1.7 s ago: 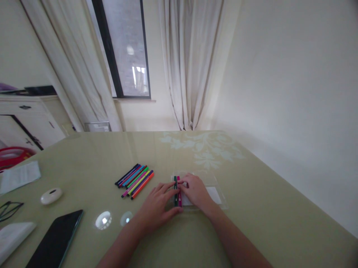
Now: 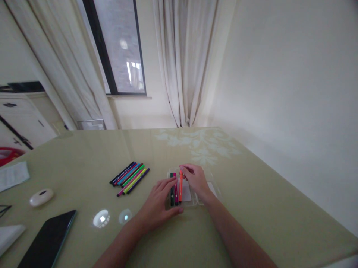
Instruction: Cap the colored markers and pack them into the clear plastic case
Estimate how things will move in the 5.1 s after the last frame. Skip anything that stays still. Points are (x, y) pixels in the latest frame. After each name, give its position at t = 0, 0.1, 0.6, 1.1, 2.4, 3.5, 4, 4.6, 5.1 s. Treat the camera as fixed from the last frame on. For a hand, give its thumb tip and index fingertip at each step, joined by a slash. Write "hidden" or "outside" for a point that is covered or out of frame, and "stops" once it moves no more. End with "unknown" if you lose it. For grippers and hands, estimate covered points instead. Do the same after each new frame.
dark purple marker: (138, 181) (138, 181) (138, 181) (138, 181) (138, 181) (148, 181) (166, 180) (183, 183) (182, 187)
left hand: (181, 209)/(180, 180) (180, 211)/(180, 182) (179, 210)/(183, 192) (178, 207)/(181, 186) (178, 206)/(184, 201) (144, 182)/(144, 182) (166, 182)/(166, 181) (180, 209)/(182, 187) (178, 207)/(184, 190)
right hand: (180, 166)/(178, 168) (179, 169)/(176, 169) (178, 176)/(175, 177) (179, 178)/(176, 178) (179, 178)/(177, 181) (182, 168)/(180, 171) (171, 172)/(169, 176) (184, 172)/(180, 167) (181, 178)/(178, 171)

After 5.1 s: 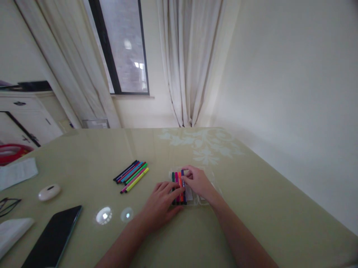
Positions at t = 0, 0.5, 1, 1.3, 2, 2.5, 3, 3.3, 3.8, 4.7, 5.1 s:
dark purple marker: (184, 186) (184, 187) (184, 187) (183, 187) (177, 183) stops
yellow marker: (137, 180) (137, 180) (137, 180) (137, 180) (137, 180) (141, 176) (166, 179) (170, 175) (176, 177) (182, 181) (181, 183)
clear plastic marker case: (195, 188) (195, 188) (195, 188) (194, 187) (187, 183) stops
left hand: (180, 206)/(186, 189) (180, 206)/(186, 191) (181, 205)/(188, 197) (181, 204)/(188, 194) (174, 199)/(182, 190) (142, 176)/(140, 174) (168, 179)/(166, 179) (167, 180)/(168, 177) (173, 185)/(175, 179) (177, 199)/(185, 189) (177, 199)/(185, 189)
right hand: (183, 177)/(181, 171) (184, 178)/(181, 171) (184, 179)/(180, 178) (183, 185)/(179, 178) (179, 183)/(174, 177) (179, 176)/(176, 173) (174, 172)/(172, 174) (181, 166)/(180, 165) (183, 165)/(183, 161) (182, 170)/(181, 165) (185, 174)/(178, 170)

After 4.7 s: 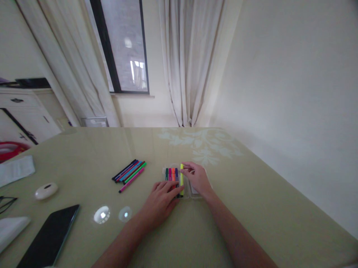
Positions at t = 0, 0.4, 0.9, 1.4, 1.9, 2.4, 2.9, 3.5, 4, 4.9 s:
yellow marker: (182, 180) (181, 182) (181, 183) (164, 173) stops
pink marker: (131, 181) (131, 181) (131, 181) (144, 175) (167, 180) (174, 173) (188, 175) (184, 183) (184, 183) (174, 179)
clear plastic marker case: (187, 183) (187, 183) (187, 183) (187, 183) (187, 183) (187, 183) (187, 183) (187, 183) (186, 183) (177, 182)
left hand: (176, 198)/(184, 188) (176, 198)/(184, 189) (178, 195)/(183, 186) (141, 177)/(138, 177) (171, 181)/(171, 179) (169, 180)/(171, 175) (179, 196)/(181, 184) (179, 200)/(185, 189) (180, 200)/(186, 189) (175, 191)/(176, 192)
right hand: (181, 170)/(180, 164) (184, 173)/(177, 169) (180, 176)/(177, 175) (184, 167)/(181, 168) (171, 174)/(169, 175) (183, 164)/(183, 161) (188, 160)/(186, 162) (184, 176)/(180, 173) (184, 177)/(182, 176) (178, 177)/(174, 174)

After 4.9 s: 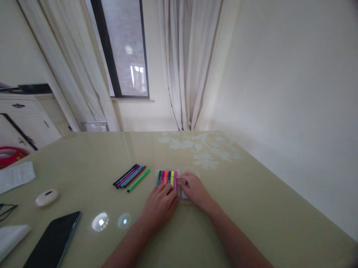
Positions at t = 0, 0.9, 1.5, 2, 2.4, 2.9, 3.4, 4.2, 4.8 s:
pink marker: (176, 183) (168, 175) stops
bright green marker: (139, 180) (173, 182) (179, 176) (180, 186) (179, 189) (175, 188) (172, 180) (174, 171) (174, 171)
dark red-brown marker: (135, 177) (135, 177) (135, 177) (135, 177) (135, 177) (135, 177) (135, 177) (135, 177) (141, 173)
clear plastic marker case: (178, 186) (173, 191) (173, 191) (173, 191) (173, 191) (172, 189) (169, 184) (170, 177) (171, 179)
left hand: (177, 196)/(178, 197) (172, 186)/(172, 184) (176, 193)/(175, 183) (178, 210)/(180, 184) (179, 209)/(181, 189) (180, 205)/(179, 191) (176, 197)/(177, 184) (157, 177)/(159, 175) (135, 179)/(134, 181)
right hand: (179, 181)/(175, 179) (175, 175)/(173, 178) (180, 171)/(177, 172) (177, 181)/(175, 179) (177, 183)/(176, 178) (176, 183)/(174, 182) (175, 175)/(173, 178) (174, 181)/(171, 179) (174, 183)/(172, 184)

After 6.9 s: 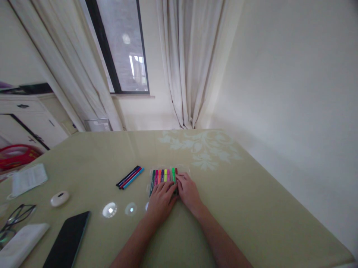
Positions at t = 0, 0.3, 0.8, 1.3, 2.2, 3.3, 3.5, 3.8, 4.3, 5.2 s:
light blue marker: (133, 178) (133, 178) (133, 178) (133, 178) (133, 178) (133, 178) (133, 178) (141, 174) (171, 181) (178, 176)
left hand: (175, 195)/(178, 185) (174, 192)/(176, 182) (174, 193)/(177, 185) (173, 192)/(179, 187) (169, 195)/(181, 190) (175, 192)/(179, 185) (158, 180)/(160, 176) (135, 180)/(134, 178) (168, 185)/(169, 183) (171, 189)/(175, 178)

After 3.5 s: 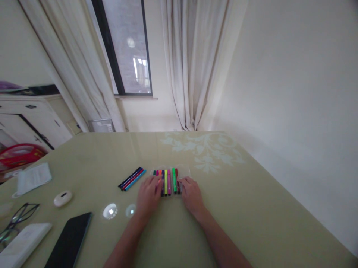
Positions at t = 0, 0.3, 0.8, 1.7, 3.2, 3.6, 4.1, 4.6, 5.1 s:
light blue marker: (135, 179) (143, 176) (173, 184) (180, 179) (182, 182) (181, 183) (181, 181) (181, 185) (181, 185)
bright red marker: (133, 179) (133, 179) (133, 179) (133, 179) (133, 179) (133, 179) (133, 179) (137, 175) (140, 178)
left hand: (160, 182)/(162, 178) (136, 182)/(135, 180) (170, 187)/(170, 186) (173, 192)/(177, 181) (177, 200)/(181, 193) (176, 199)/(184, 195) (178, 200)/(186, 196) (135, 180)/(134, 178) (137, 181)/(135, 182)
right hand: (183, 185)/(175, 182) (182, 184)/(175, 181) (176, 181)/(173, 184) (180, 178)/(178, 179) (183, 178)/(182, 174) (182, 180)/(179, 177) (186, 184)/(180, 184) (187, 182)/(181, 179) (186, 182)/(180, 180)

